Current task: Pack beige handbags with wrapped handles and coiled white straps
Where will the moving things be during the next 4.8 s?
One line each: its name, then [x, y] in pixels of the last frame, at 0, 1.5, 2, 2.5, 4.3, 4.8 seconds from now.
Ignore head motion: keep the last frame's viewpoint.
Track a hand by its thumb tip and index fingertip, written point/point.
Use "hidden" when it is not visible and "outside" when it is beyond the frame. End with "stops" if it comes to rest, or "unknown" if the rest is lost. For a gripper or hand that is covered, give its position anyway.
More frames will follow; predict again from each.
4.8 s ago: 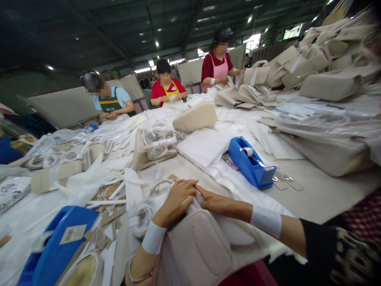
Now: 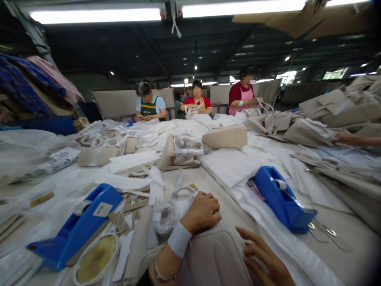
beige handbag with wrapped handles and coiled strap: [199, 250] [205, 259] [182, 248] [182, 248] [164, 234] [171, 215]
left hand: [217, 214]/[215, 218] [228, 219]/[223, 224] [170, 192]/[184, 177] [155, 183]/[160, 177] [124, 250]/[136, 246] [157, 188]/[161, 186]
right hand: [243, 256]/[245, 263] [227, 250]/[234, 222] [160, 204]/[158, 180] [158, 223]/[153, 207] [130, 263]/[148, 255] [142, 237]/[154, 239]

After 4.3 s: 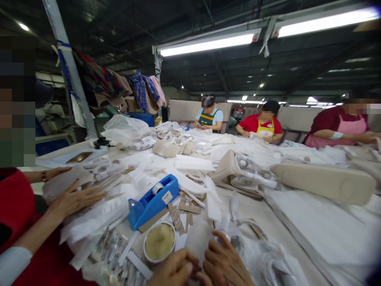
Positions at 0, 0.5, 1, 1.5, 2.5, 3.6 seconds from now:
beige handbag with wrapped handles and coiled strap: [238, 266] [237, 243] outside outside outside outside
white foam wrapping strip: [213, 201] [217, 198] [176, 212] outside outside hidden
left hand: [192, 251]/[200, 254] [218, 200]/[221, 200] [172, 184]/[167, 164] [201, 272]/[205, 241] outside outside
right hand: [196, 270]/[208, 272] [200, 245]/[208, 255] [205, 271]/outside [208, 272]/outside [202, 280]/outside outside

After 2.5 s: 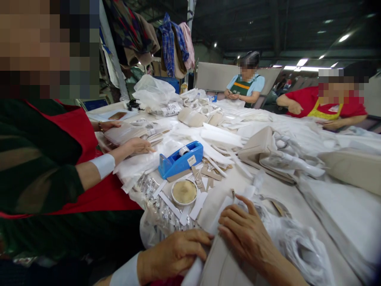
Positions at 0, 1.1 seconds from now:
beige handbag with wrapped handles and coiled strap: [250, 254] [258, 254]
left hand: [198, 257]/[213, 274] [213, 243]/[217, 235]
right hand: [222, 225]/[222, 234] [227, 240]/[220, 233]

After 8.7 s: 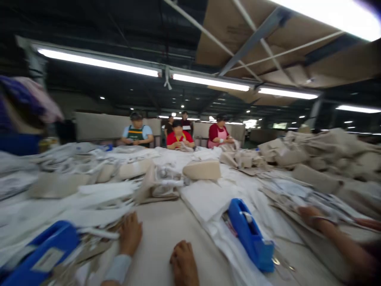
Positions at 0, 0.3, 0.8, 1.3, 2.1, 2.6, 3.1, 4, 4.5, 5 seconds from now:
left hand: [145, 218]/[142, 211] [130, 224]/[125, 216] stops
right hand: [174, 263]/[169, 264] [168, 246]/[168, 252] [169, 203]/[168, 205] [165, 195]/[164, 196] [169, 195]/[168, 196] [168, 200]/[170, 201] [179, 198]/[176, 199] [167, 189]/[167, 191] [161, 185]/[164, 185] [166, 187]/[168, 188]

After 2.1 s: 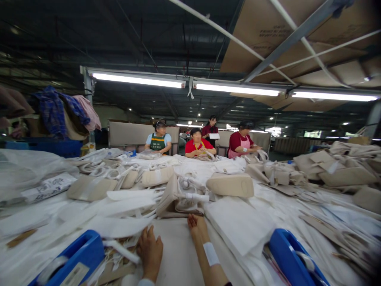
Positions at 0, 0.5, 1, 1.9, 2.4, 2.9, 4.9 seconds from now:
beige handbag with white-wrapped handles: [180, 196] [180, 196] [180, 196] [180, 196] [180, 196] [181, 196] outside
right hand: [195, 210]/[193, 211] [195, 217]/[197, 219] [207, 216]/[204, 217] [192, 203]/[192, 204] [186, 197]/[188, 197] [191, 199]/[192, 201] outside

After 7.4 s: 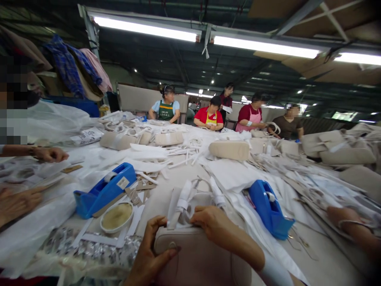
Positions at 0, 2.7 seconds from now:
beige handbag with white-wrapped handles: [201, 245] [197, 230]
right hand: [201, 222]/[193, 231] [195, 249]/[195, 234]

